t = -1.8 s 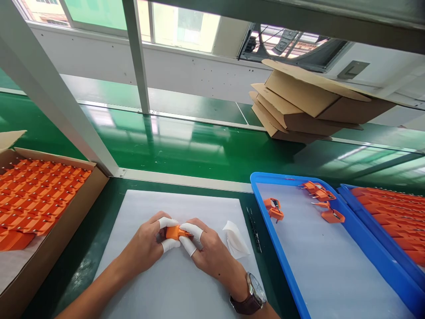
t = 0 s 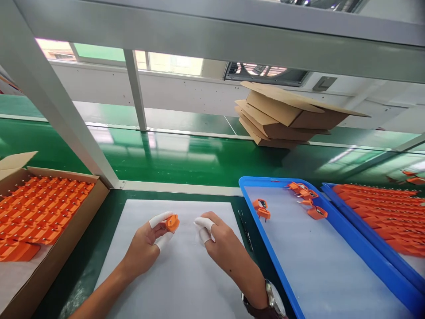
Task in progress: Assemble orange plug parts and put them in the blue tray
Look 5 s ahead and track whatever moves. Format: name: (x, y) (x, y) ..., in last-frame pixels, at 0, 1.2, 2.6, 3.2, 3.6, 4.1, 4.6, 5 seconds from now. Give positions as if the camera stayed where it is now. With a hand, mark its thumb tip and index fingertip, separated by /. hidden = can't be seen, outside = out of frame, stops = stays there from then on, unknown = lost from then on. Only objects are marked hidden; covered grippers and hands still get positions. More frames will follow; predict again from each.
orange plug: (172, 223) (171, 224) (170, 227) (173, 232) (170, 225) (173, 232) (174, 234) (168, 225)
white wiping cloth: (201, 232) (180, 245) (178, 246) (189, 240) (193, 235) (193, 225) (186, 241) (179, 237)
left hand: (171, 234)/(173, 214) (172, 235)/(172, 219) (171, 234)/(170, 221) (172, 237)/(175, 224) (167, 232)/(168, 218) (169, 238)/(174, 225) (172, 239)/(179, 228) (167, 233)/(170, 218)
right hand: (208, 231)/(195, 230) (185, 243)/(175, 234) (185, 242)/(175, 237) (190, 236)/(183, 230) (197, 229)/(187, 223) (198, 235)/(190, 220) (195, 240)/(178, 230) (185, 240)/(172, 234)

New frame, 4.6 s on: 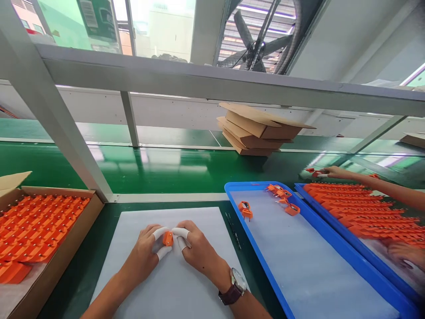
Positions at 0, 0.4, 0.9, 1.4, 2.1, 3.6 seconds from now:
orange plug: (168, 238) (162, 230) (163, 238) (163, 231) (167, 237) (163, 230)
white wiping cloth: (179, 243) (172, 238) (173, 237) (175, 239) (180, 233) (189, 228)
left hand: (166, 244)/(172, 232) (161, 237)/(164, 223) (162, 240)/(169, 229) (167, 240)/(161, 224) (167, 245)/(169, 230) (164, 233)/(166, 220)
right hand: (187, 242)/(171, 233) (178, 241)/(165, 236) (179, 241)/(171, 232) (182, 238)/(173, 232) (185, 233)/(177, 226) (195, 228)/(186, 216)

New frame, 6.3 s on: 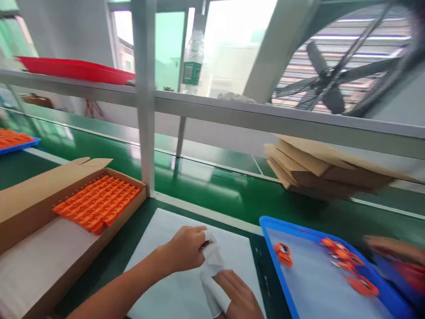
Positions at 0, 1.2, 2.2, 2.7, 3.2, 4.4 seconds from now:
white wiping cloth: (212, 254) (211, 245) stops
orange plug: (283, 254) (283, 249) (195, 245) (192, 241) (193, 241) (194, 246)
left hand: (208, 247)/(208, 250) (208, 271)/(201, 276) (196, 249)/(202, 245) (189, 243)/(196, 232) (191, 239)/(195, 234) (191, 248)/(198, 235)

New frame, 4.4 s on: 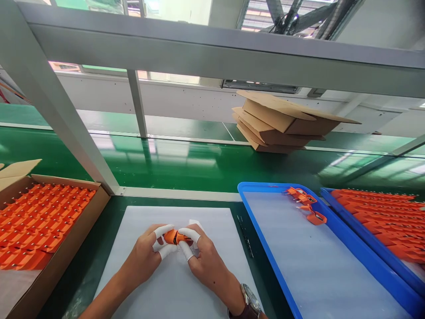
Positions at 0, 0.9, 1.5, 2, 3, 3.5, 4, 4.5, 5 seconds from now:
white wiping cloth: (194, 222) (194, 222) (194, 222) (194, 222) (191, 225) (179, 241) (181, 256) (177, 245) (190, 224)
orange plug: (175, 237) (174, 240) (173, 239) (174, 240) (172, 236) (173, 241) (169, 235) (172, 239) (177, 246)
left hand: (170, 244)/(175, 227) (172, 246)/(176, 235) (173, 245)/(176, 235) (171, 247)/(175, 237) (171, 241)/(176, 224) (172, 248)/(180, 229) (166, 245)/(175, 223) (169, 247)/(179, 227) (173, 253)/(184, 234)
right hand: (187, 245)/(176, 235) (184, 245)/(174, 237) (182, 244)/(174, 237) (182, 245)/(174, 239) (194, 235)/(191, 220) (194, 243)/(181, 233) (192, 253)/(188, 258) (188, 246)/(181, 243) (198, 226)/(194, 219)

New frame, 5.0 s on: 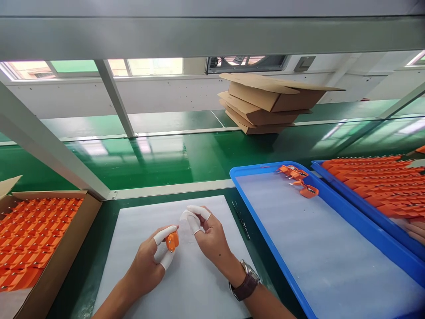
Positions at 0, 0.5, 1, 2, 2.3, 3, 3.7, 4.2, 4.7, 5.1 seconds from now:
white wiping cloth: (187, 217) (180, 235) (183, 236) (184, 239) (184, 236) (176, 241) (171, 241) (174, 230) (180, 232) (183, 236)
orange plug: (172, 241) (170, 238) (173, 242) (169, 238) (173, 243) (167, 233) (163, 229) (162, 231) (165, 233) (168, 234)
left hand: (169, 248)/(177, 228) (167, 245)/(174, 224) (168, 246)/(179, 227) (165, 243)/(173, 224) (170, 247)/(178, 227) (166, 242)/(168, 219) (160, 239)/(165, 217) (166, 237)/(166, 223) unknown
right hand: (189, 218)/(186, 212) (179, 235)/(175, 234) (181, 237)/(174, 227) (180, 239)/(172, 222) (181, 235)/(175, 222) (180, 237)/(172, 227) (178, 238)/(166, 231) (188, 234)/(172, 227) (186, 234)/(180, 240) (192, 239)/(177, 233)

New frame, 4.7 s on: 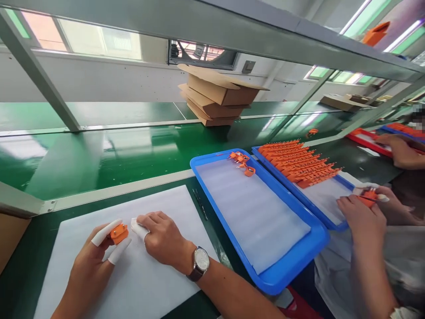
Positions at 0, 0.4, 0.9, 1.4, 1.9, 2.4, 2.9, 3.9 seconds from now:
white wiping cloth: (138, 229) (140, 232) (130, 235) (134, 239) (132, 243) (136, 243) (145, 225) (138, 226)
orange plug: (120, 234) (124, 234) (121, 239) (118, 240) (115, 242) (122, 242) (126, 236) (118, 234)
right hand: (145, 229)/(139, 236) (151, 232)/(133, 230) (140, 232)/(121, 226) (146, 234)/(147, 246) (142, 238)/(142, 247) (141, 239)/(121, 235) (153, 227)/(139, 212) (149, 224)/(129, 227)

